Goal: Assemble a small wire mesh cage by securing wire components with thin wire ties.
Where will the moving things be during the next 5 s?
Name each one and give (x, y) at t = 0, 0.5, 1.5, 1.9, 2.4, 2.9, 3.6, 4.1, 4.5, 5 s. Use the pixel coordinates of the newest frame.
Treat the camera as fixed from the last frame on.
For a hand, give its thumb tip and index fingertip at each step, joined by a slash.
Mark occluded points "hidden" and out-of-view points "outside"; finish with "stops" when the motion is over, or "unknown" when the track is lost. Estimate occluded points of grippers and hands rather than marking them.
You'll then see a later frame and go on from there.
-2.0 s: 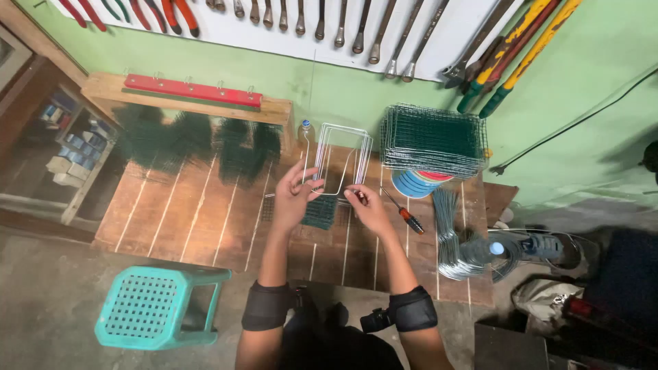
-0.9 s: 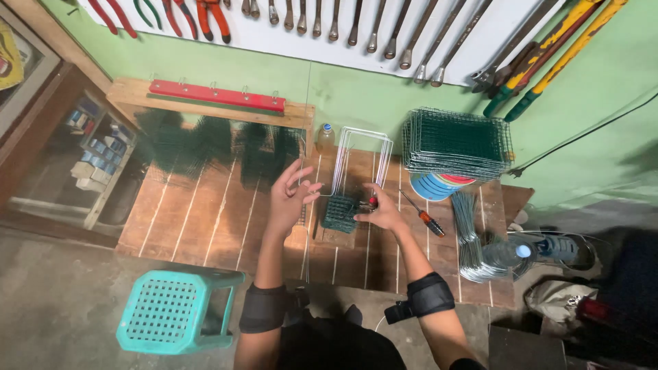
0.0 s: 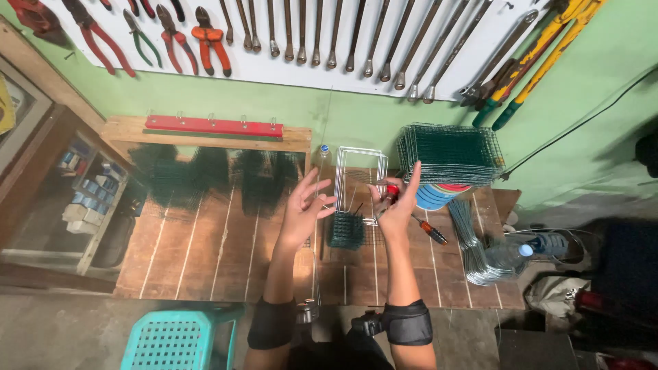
bent silver wire frame: (321, 195) (334, 200) (340, 195) (332, 188) (323, 184) (322, 185) (324, 183) (318, 184) stops
red and black pliers: (391, 193) (385, 201) (375, 195) (367, 193) (349, 193) (350, 196) (359, 193) (354, 193) stops
small green mesh panel: (362, 185) (354, 180) (338, 169) (335, 163) (327, 164) (324, 165) (327, 161) (321, 162) stops
left hand: (323, 196)/(314, 170) (331, 203)/(339, 182) (328, 183)/(322, 160) (319, 181)/(317, 165) (304, 174)/(303, 155) (322, 189)/(306, 152) (332, 190)/(325, 161) (328, 191)/(321, 160) (324, 194)/(313, 154) (325, 194)/(313, 156)
right hand: (371, 185)/(418, 164) (371, 199)/(370, 192) (367, 183)/(371, 189) (356, 182)/(357, 175) (339, 180)/(343, 184) (356, 179)/(351, 179) (358, 179)/(354, 183) (352, 179)/(348, 181) stops

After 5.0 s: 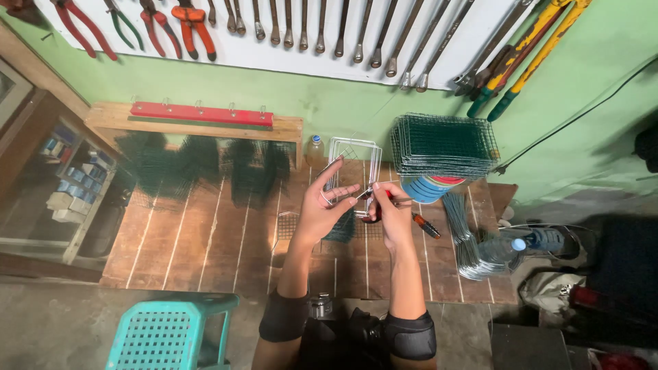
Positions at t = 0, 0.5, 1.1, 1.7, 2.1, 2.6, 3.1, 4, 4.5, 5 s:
red and black pliers: (377, 199) (378, 202) (397, 201) (402, 198) (402, 197) (394, 199) (387, 200) (383, 204) (381, 207) (370, 214)
small green mesh panel: (347, 170) (345, 170) (349, 180) (350, 182) (350, 180) (347, 176) (347, 176) (345, 176) (335, 184) (340, 180)
left hand: (353, 200)/(340, 160) (351, 202)/(336, 160) (356, 209)/(347, 168) (352, 208)/(349, 170) (355, 207)/(347, 168) (356, 207)/(346, 164) (354, 209)/(347, 163) (355, 196)/(329, 155) (331, 179)/(324, 160) (330, 177)/(320, 161)
right hand: (377, 185)/(372, 190) (379, 190)/(371, 184) (385, 200)/(383, 189) (387, 195)/(381, 193) (386, 192)/(382, 190) (382, 195)/(381, 194) (380, 193)/(376, 188) (377, 194)/(374, 193) (373, 196)/(371, 197) (378, 190)/(359, 203)

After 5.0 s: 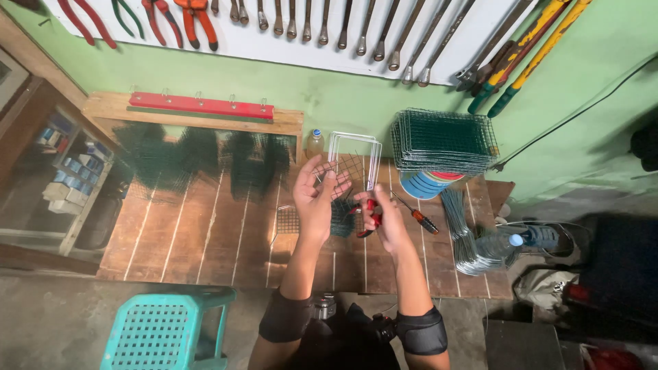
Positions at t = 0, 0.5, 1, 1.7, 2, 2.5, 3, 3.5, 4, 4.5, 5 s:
bent silver wire frame: (334, 185) (335, 189) (326, 186) (325, 181) (327, 177) (334, 165) (332, 165) (333, 170) (335, 172) stops
red and black pliers: (370, 211) (342, 227) (353, 203) (366, 197) (365, 194) (373, 185) (370, 186) (375, 188) (374, 194) stops
small green mesh panel: (340, 176) (339, 187) (320, 184) (320, 178) (322, 173) (338, 158) (334, 154) (337, 159) (341, 162) (336, 165) (336, 166)
left hand: (331, 172)/(321, 156) (346, 180)/(341, 166) (326, 173)/(317, 165) (316, 165)/(312, 158) (319, 162)/(307, 149) (334, 165)/(326, 142) (328, 159)/(315, 139) (349, 184)/(323, 140) (352, 184)/(335, 154) (347, 188)/(330, 155) (343, 195)/(332, 155)
right hand: (378, 186)/(358, 199) (337, 210)/(330, 215) (345, 204)/(347, 198) (355, 194)/(350, 191) (355, 189)/(352, 190) (381, 166)/(362, 170) (370, 168)/(360, 166) (369, 176)/(367, 170) (373, 179)/(370, 174) (366, 182)/(365, 183) (370, 183)/(368, 186)

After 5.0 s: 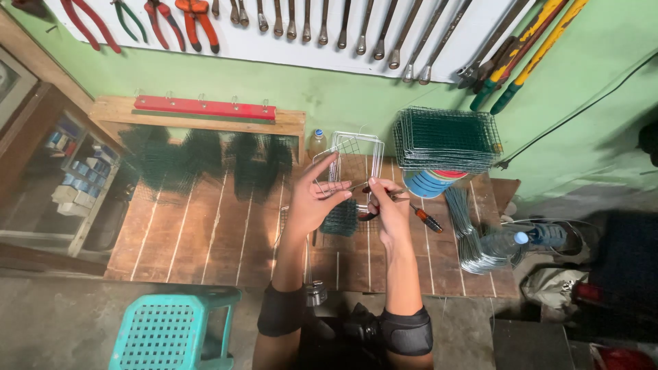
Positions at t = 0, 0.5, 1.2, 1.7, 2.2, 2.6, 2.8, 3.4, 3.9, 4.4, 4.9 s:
right hand: (373, 181)/(371, 184) (370, 181)/(369, 182) (372, 182)/(371, 185) (372, 182)/(372, 184) (372, 182)/(371, 185) (374, 182)/(372, 185) (375, 182)/(373, 186) (376, 185)/(374, 184) (374, 186)/(373, 182) (372, 188)/(370, 185) (383, 185)/(369, 202)

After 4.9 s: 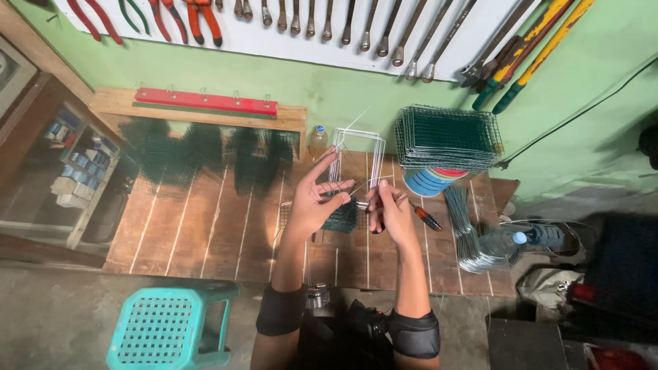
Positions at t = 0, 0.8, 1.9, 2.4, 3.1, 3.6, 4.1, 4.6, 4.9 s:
bent silver wire frame: (337, 177) (339, 177) (341, 175) (341, 176) (341, 176) (340, 179) (354, 188) (339, 174) (346, 177)
red and black pliers: (375, 206) (382, 197) (381, 197) (381, 197) (381, 196) (383, 197) (390, 195) (379, 199) (377, 206)
small green mesh panel: (341, 173) (343, 172) (345, 171) (345, 172) (345, 172) (344, 175) (350, 189) (344, 171) (348, 173)
left hand: (344, 196)/(334, 153) (345, 195)/(337, 153) (344, 194)/(338, 154) (345, 194)/(338, 155) (345, 193)/(339, 155) (345, 199)/(335, 155) (345, 209)/(352, 172) (342, 193)/(335, 153) (348, 191)/(350, 159)
right hand: (384, 182)/(370, 199) (375, 195)/(382, 207) (374, 191)/(384, 204) (373, 191)/(376, 203) (372, 191)/(380, 202) (373, 194)/(382, 202) (374, 209)/(388, 193) (379, 193)/(377, 206) (382, 187)/(373, 205)

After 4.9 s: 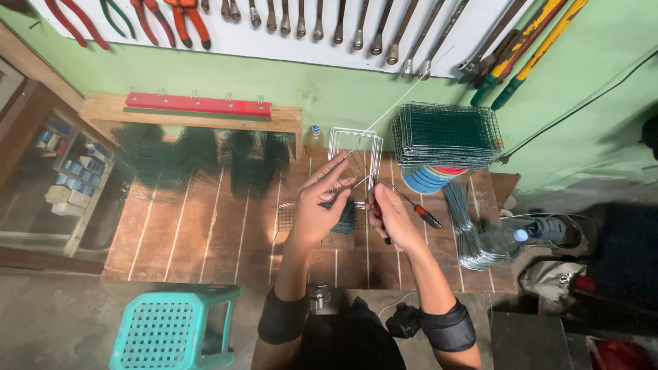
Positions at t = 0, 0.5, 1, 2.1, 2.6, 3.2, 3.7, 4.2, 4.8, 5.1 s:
bent silver wire frame: (343, 177) (349, 180) (349, 181) (341, 177) (339, 176) (349, 186) stops
red and black pliers: (376, 206) (376, 207) (375, 209) (379, 195) (385, 198) (376, 201) (377, 207) (377, 211) (371, 214) (371, 218)
small green mesh panel: (345, 173) (348, 179) (348, 180) (344, 174) (342, 173) (350, 178) (351, 185) (353, 188) (354, 184) (352, 181)
left hand: (345, 191)/(347, 159) (350, 193)/(356, 164) (353, 193)/(360, 165) (348, 193)/(343, 160) (350, 195)/(340, 158) (355, 205)/(345, 158) (353, 207)/(354, 166) (356, 209)/(356, 169) (354, 210)/(352, 170) (357, 209)/(350, 166)
right hand: (380, 186)/(371, 204) (382, 184)/(373, 204) (384, 184)/(373, 206) (378, 191)/(384, 204) (382, 194)/(384, 210) (387, 201)/(371, 206) (395, 198)/(372, 202) (396, 200)/(362, 201) (395, 199)/(359, 208) (393, 197)/(352, 212)

